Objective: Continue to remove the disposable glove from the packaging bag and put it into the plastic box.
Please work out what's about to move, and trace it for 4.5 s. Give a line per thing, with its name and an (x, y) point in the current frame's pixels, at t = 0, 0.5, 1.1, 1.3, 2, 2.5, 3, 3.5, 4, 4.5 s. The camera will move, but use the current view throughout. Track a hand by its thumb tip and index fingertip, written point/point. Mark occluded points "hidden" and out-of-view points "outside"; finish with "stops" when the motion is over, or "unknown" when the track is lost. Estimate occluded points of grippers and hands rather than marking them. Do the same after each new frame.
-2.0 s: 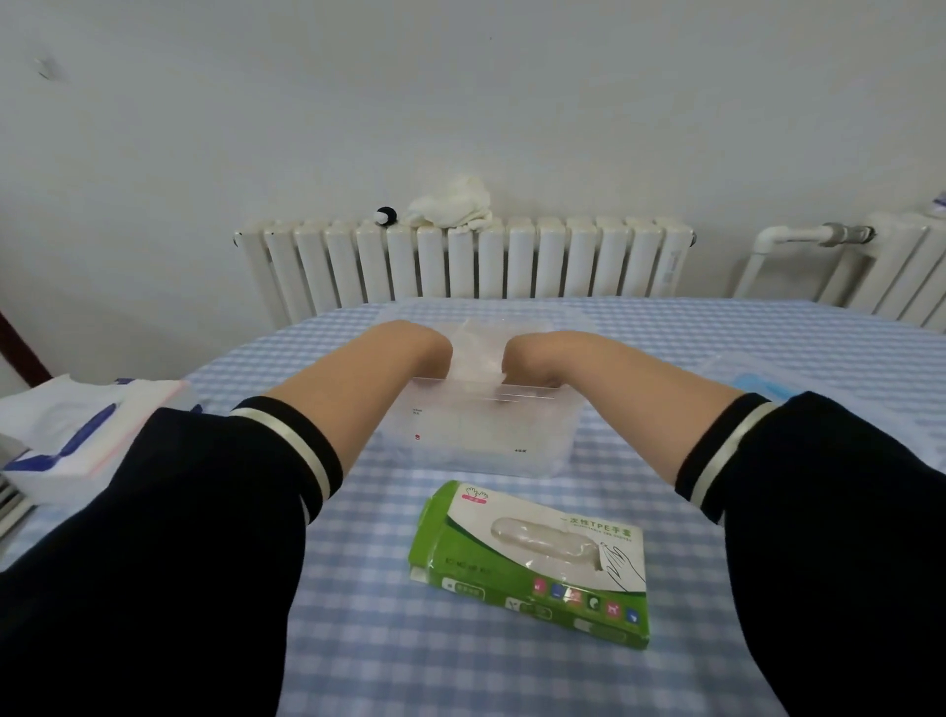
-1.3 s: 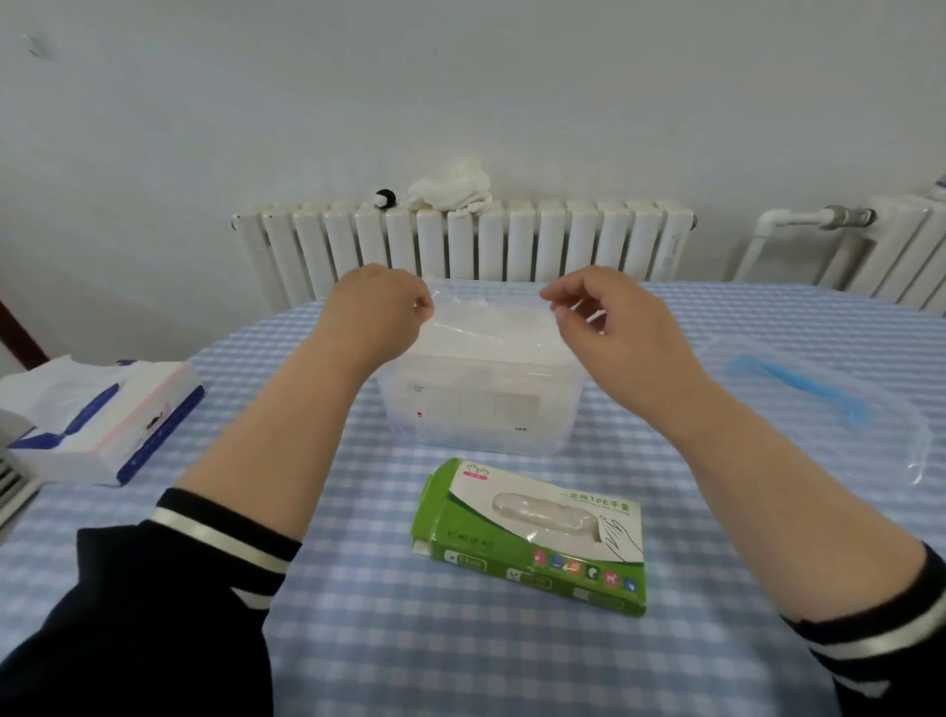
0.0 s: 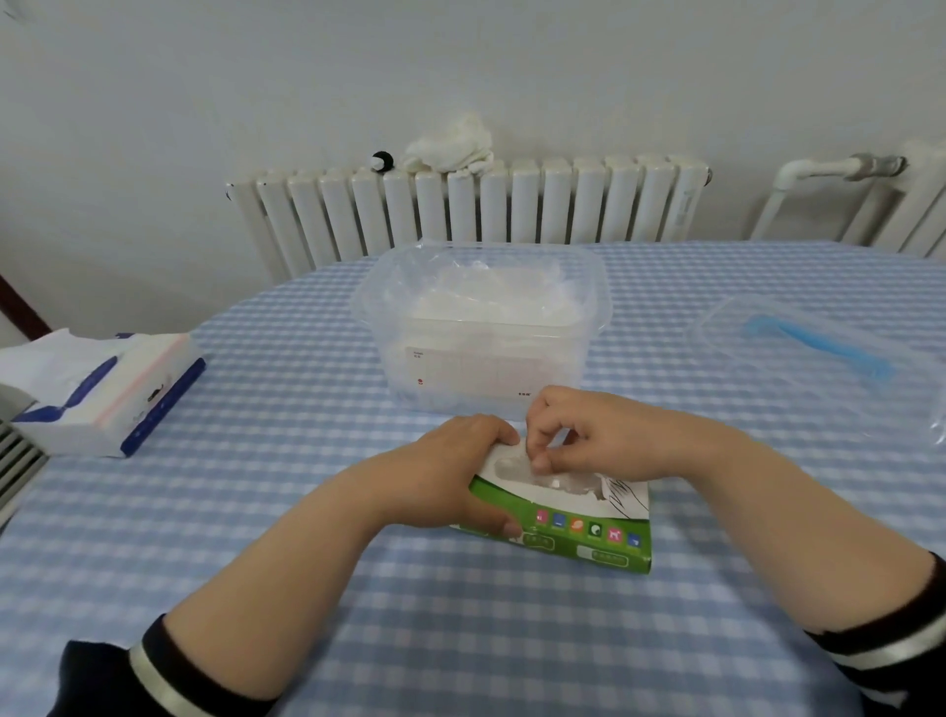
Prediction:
clear disposable glove: hidden (566, 368) (534, 437) (537, 438) (533, 377) (508, 281) (499, 292) (514, 308) hidden hidden
left hand: (523, 526)/(523, 437) (525, 529)/(523, 452) (490, 380)/(501, 376) (495, 392)/(515, 374) (540, 249)/(566, 260) (444, 218)/(459, 205) (420, 246)/(443, 232) (487, 342)/(500, 324) (484, 245)/(504, 251) (527, 353)/(523, 346)
right hand: (523, 462)/(534, 468) (626, 251)/(612, 295) (552, 382)/(559, 355) (536, 401)/(525, 369) (567, 336)/(564, 300) (615, 272)/(626, 247) (533, 385)/(533, 376) (500, 426)/(498, 412) (493, 478)/(492, 438) (476, 506)/(464, 434)

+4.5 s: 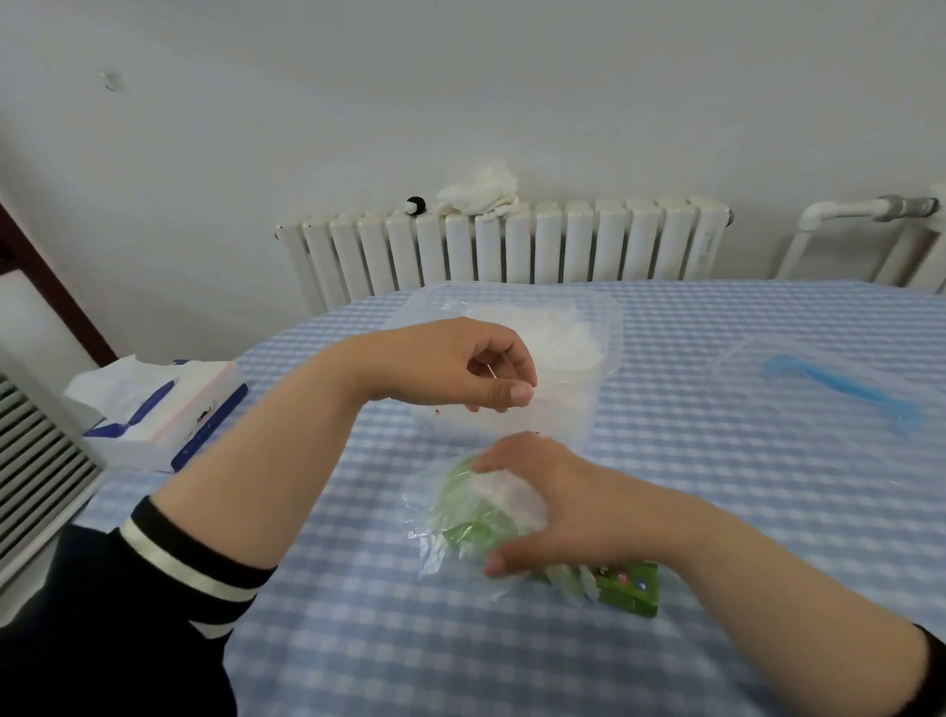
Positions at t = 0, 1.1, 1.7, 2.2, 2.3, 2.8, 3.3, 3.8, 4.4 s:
clear disposable glove: (488, 517) (512, 319) (538, 340) hidden hidden hidden hidden hidden hidden
clear disposable glove: hidden (507, 539) (507, 539) (490, 519) (504, 475) (560, 395) (532, 318) (514, 332) (536, 355)
left hand: (534, 392)/(533, 384) (477, 262)/(474, 287) (512, 321)/(500, 337) (510, 328)/(517, 360) (509, 328)/(518, 372) (534, 358)/(540, 303) (471, 297)/(488, 258) (444, 331)/(461, 295) (518, 378)/(518, 356)
right hand: (484, 535)/(477, 465) (632, 316)/(610, 330) (547, 414)/(551, 425) (496, 504)/(480, 492) (495, 465)/(491, 464) (555, 376)/(521, 363) (672, 298)/(650, 309) (625, 314)/(606, 321) (559, 399)/(561, 401)

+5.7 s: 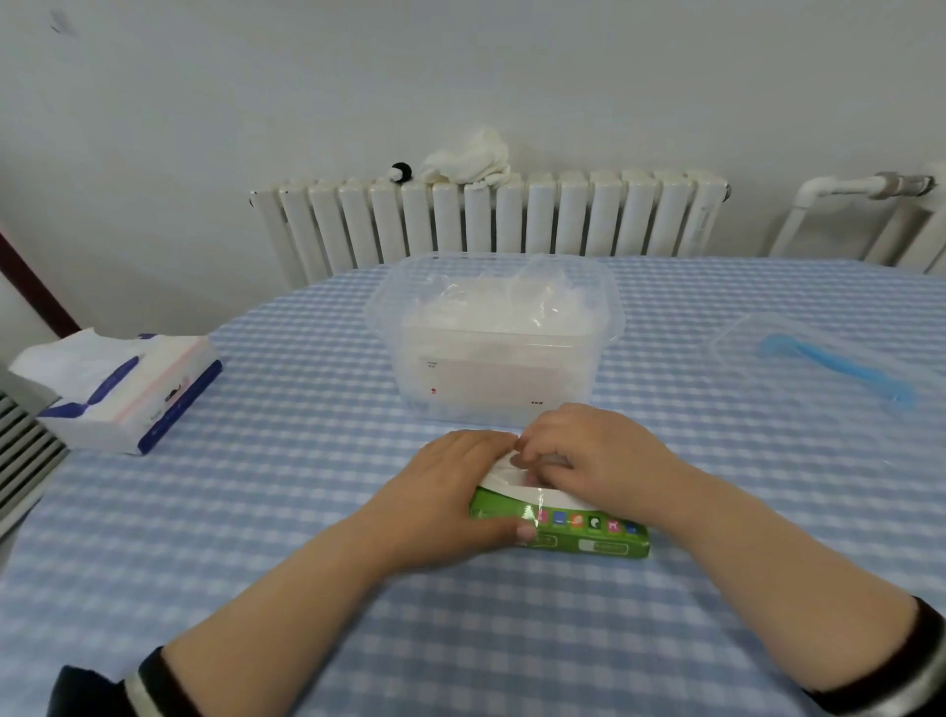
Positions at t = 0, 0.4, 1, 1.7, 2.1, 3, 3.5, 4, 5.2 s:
clear disposable glove: hidden hidden (527, 405) (547, 349) (544, 331) (508, 305) (536, 313) hidden hidden
clear disposable glove: hidden hidden hidden (642, 419) (650, 371) (695, 314) (666, 325) (629, 341) (515, 299)
left hand: (537, 525)/(526, 429) (537, 521)/(525, 421) (538, 527)/(523, 430) (507, 278)/(532, 294) (495, 275)/(500, 275) (450, 283)/(441, 259) (532, 331)/(528, 342) (638, 249)/(639, 209) (449, 315)/(443, 267)
right hand: (522, 464)/(506, 458) (511, 448)/(512, 462) (548, 367)/(539, 354) (586, 349)/(585, 268) (625, 293)/(622, 267) (701, 255)/(718, 237) (657, 271)/(677, 229) (598, 320)/(644, 238) (635, 301)/(664, 261)

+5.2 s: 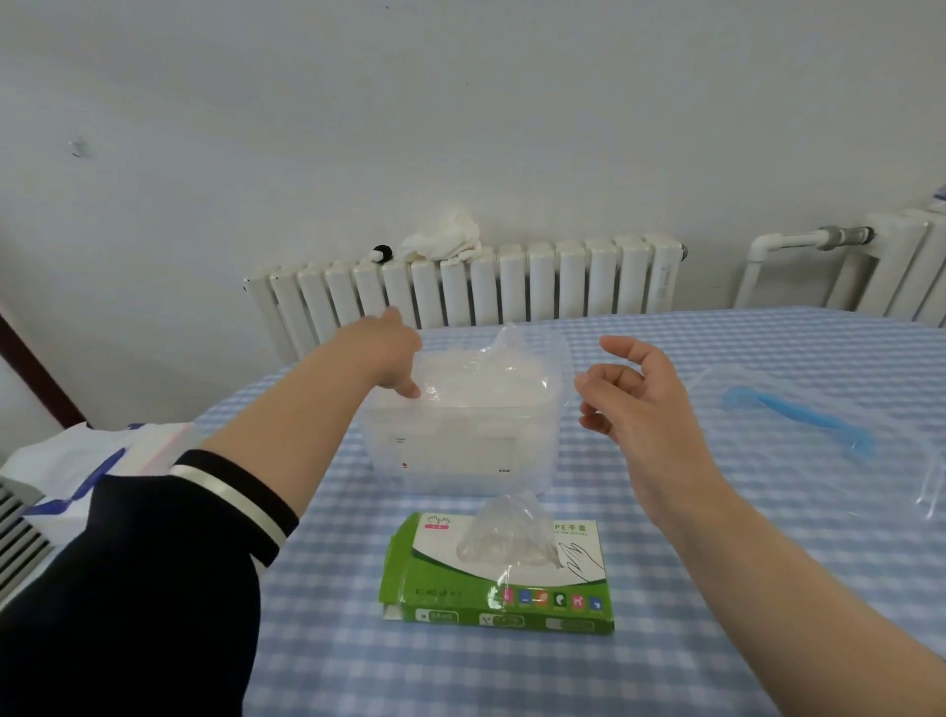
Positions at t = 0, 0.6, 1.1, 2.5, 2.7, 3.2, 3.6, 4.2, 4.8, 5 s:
clear disposable glove: (480, 370) (506, 388) hidden hidden hidden hidden hidden hidden hidden hidden
clear disposable glove: (508, 532) (508, 532) (501, 524) (502, 421) (492, 413) (514, 503) (506, 420) (473, 379) (498, 375) (505, 387)
left hand: (417, 390)/(412, 344) (483, 422)/(503, 391) (490, 391)/(504, 394) (469, 407)/(476, 414) (474, 431)/(470, 425) (476, 435)/(493, 420) (512, 339)/(513, 356) (399, 348)/(389, 312) (473, 388)/(458, 356) (487, 427)/(489, 391)
right hand: (574, 375)/(595, 338) (524, 416)/(525, 396) (488, 526)/(494, 486) (541, 393)/(553, 428) (521, 421)/(534, 419) (519, 444)/(516, 402) (548, 391)/(557, 352) (610, 366)/(607, 334) (579, 385)/(576, 357) (561, 398)/(557, 370)

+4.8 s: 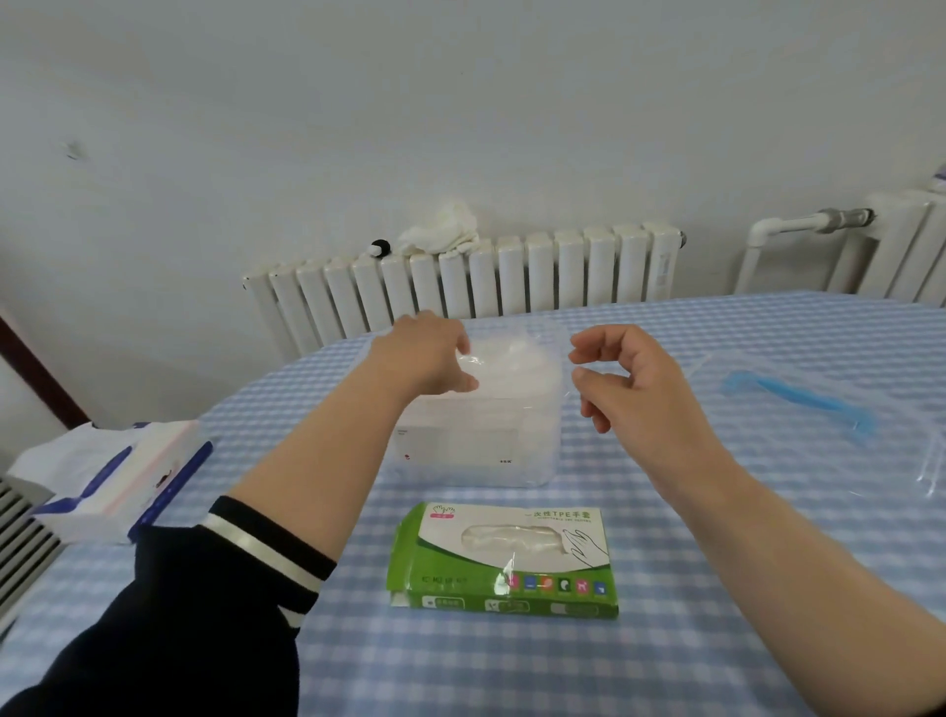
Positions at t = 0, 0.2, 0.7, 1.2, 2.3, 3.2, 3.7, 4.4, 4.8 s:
clear disposable glove: hidden hidden hidden hidden (478, 452) (494, 354) (477, 375) (488, 364) hidden
left hand: (474, 378)/(459, 347) (489, 417)/(491, 382) (438, 336)/(475, 327) (520, 595)/(499, 470) (419, 458)/(454, 443) (434, 319)/(450, 324) (399, 344)/(401, 322) (490, 359)/(459, 394) (457, 337)/(456, 344)
right hand: (579, 372)/(576, 344) (563, 385)/(558, 357) (494, 522)/(478, 518) (488, 551)/(474, 556) (535, 387)/(522, 442) (646, 346)/(608, 365) (595, 352)/(565, 383) (572, 377)/(553, 375) (492, 479)/(497, 482)

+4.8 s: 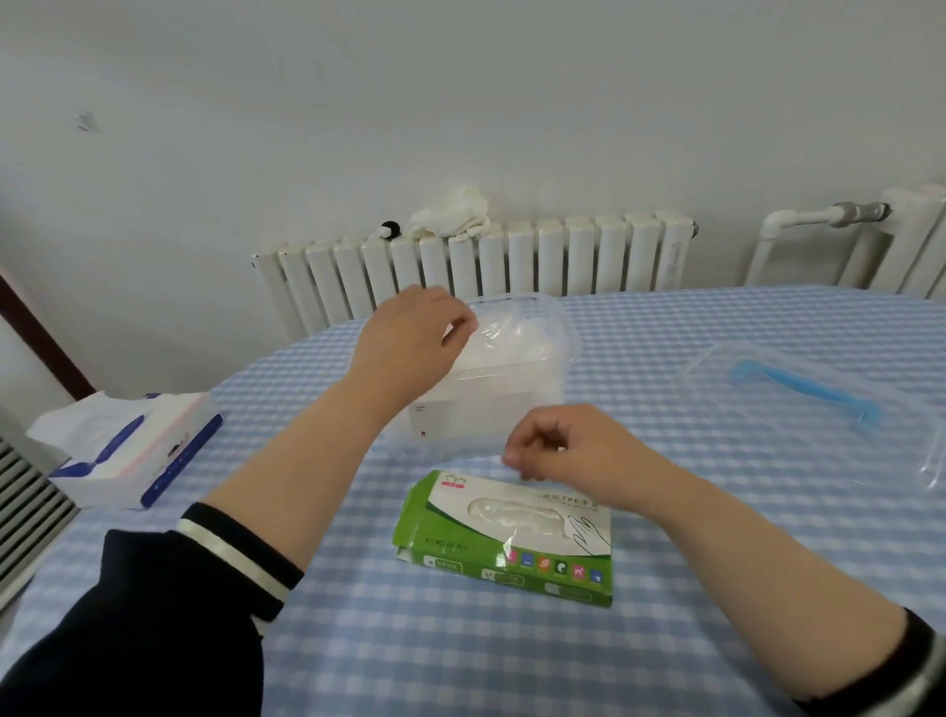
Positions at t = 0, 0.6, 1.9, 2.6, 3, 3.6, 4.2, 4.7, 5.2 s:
clear disposable glove: hidden hidden (491, 436) (512, 320) (486, 342) (504, 346) hidden hidden hidden
left hand: (469, 316)/(467, 324) (511, 566)/(497, 459) (432, 350)/(516, 421) (466, 257)/(484, 247) (411, 331)/(409, 290) (503, 360)/(503, 344) (511, 345)/(476, 341) (456, 277)/(469, 284) (443, 276)/(433, 295)
right hand: (500, 454)/(505, 458) (492, 520)/(479, 528) (530, 436)/(492, 364) (602, 311)/(635, 262) (565, 344)/(593, 288) (541, 372)/(558, 326) (504, 508)/(501, 494) (509, 519)/(481, 517) (498, 523)/(487, 530)

